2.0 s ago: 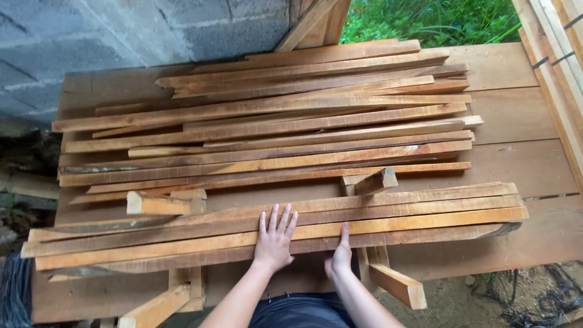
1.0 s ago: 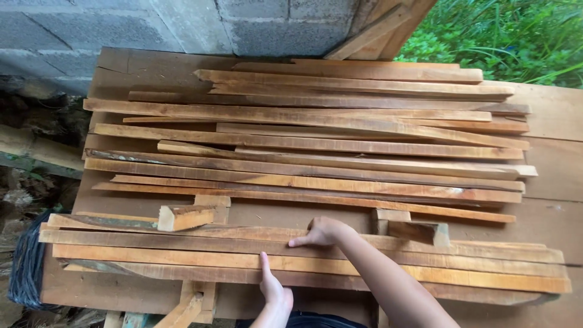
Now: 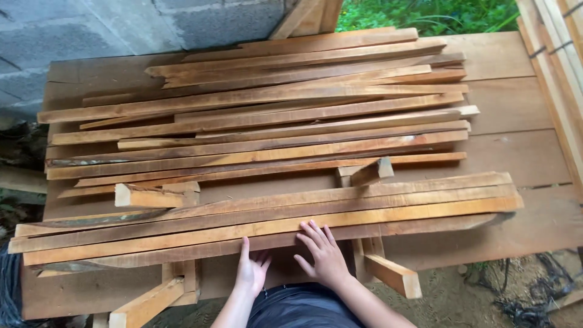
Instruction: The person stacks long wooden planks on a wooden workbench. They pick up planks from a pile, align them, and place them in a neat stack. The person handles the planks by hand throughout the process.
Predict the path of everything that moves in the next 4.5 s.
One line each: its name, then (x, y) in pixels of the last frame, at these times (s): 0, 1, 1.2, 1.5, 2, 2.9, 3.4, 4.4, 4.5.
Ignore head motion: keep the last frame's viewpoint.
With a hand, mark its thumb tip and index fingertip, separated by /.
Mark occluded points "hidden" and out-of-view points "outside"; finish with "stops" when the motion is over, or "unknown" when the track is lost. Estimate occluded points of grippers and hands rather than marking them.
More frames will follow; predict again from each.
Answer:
bundle of long wooden planks: (271, 226) (261, 237) (260, 236) (257, 234) (277, 227) (286, 224) (285, 224) (273, 233) (272, 230)
left hand: (244, 240)/(252, 240) (244, 242)/(250, 245) (239, 240)/(246, 245) (236, 238)/(243, 243) (287, 267)/(276, 250) (288, 254)/(289, 211) (268, 255)/(277, 211) (221, 251)/(231, 249) (222, 247)/(232, 247)
right hand: (298, 258)/(299, 237) (264, 226)/(282, 208) (261, 224)/(281, 207) (256, 223)/(277, 205) (304, 233)/(305, 240) (331, 222)/(320, 224) (331, 220)/(320, 223) (247, 223)/(275, 215) (247, 221)/(274, 213)

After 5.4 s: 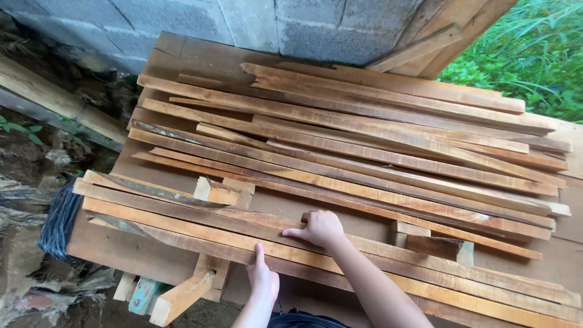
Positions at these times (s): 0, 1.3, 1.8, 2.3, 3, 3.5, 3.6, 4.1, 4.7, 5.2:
bundle of long wooden planks: (296, 249) (319, 258) (322, 258) (320, 259) (257, 251) (244, 233) (246, 232) (248, 227) (231, 219) (220, 224)
left hand: (257, 247)/(253, 246) (308, 271)/(326, 241) (309, 278)/(326, 243) (325, 276)/(321, 238) (163, 240)/(157, 245) (197, 230)/(209, 244) (193, 233)/(210, 241) (189, 233)/(211, 229) (182, 238)/(187, 236) (88, 234)/(88, 230)
right hand: (283, 236)/(308, 227) (372, 278)/(354, 276) (378, 272)/(363, 266) (364, 274)/(351, 276) (198, 226)/(205, 208) (187, 218)/(217, 195) (189, 215)/(220, 191) (186, 214)/(218, 197) (180, 207)/(193, 181) (104, 243)/(115, 235)

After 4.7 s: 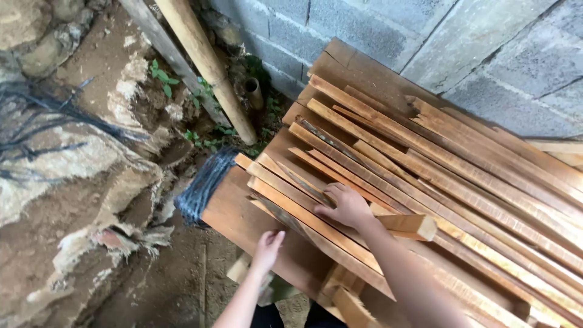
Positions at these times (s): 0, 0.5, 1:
bundle of long wooden planks: (387, 253) (371, 253) (371, 253)
left hand: (282, 234)/(280, 231) (205, 195)/(204, 190) (197, 197)/(195, 193)
right hand: (315, 212)/(327, 190) (220, 210)/(227, 205) (225, 201)/(232, 205)

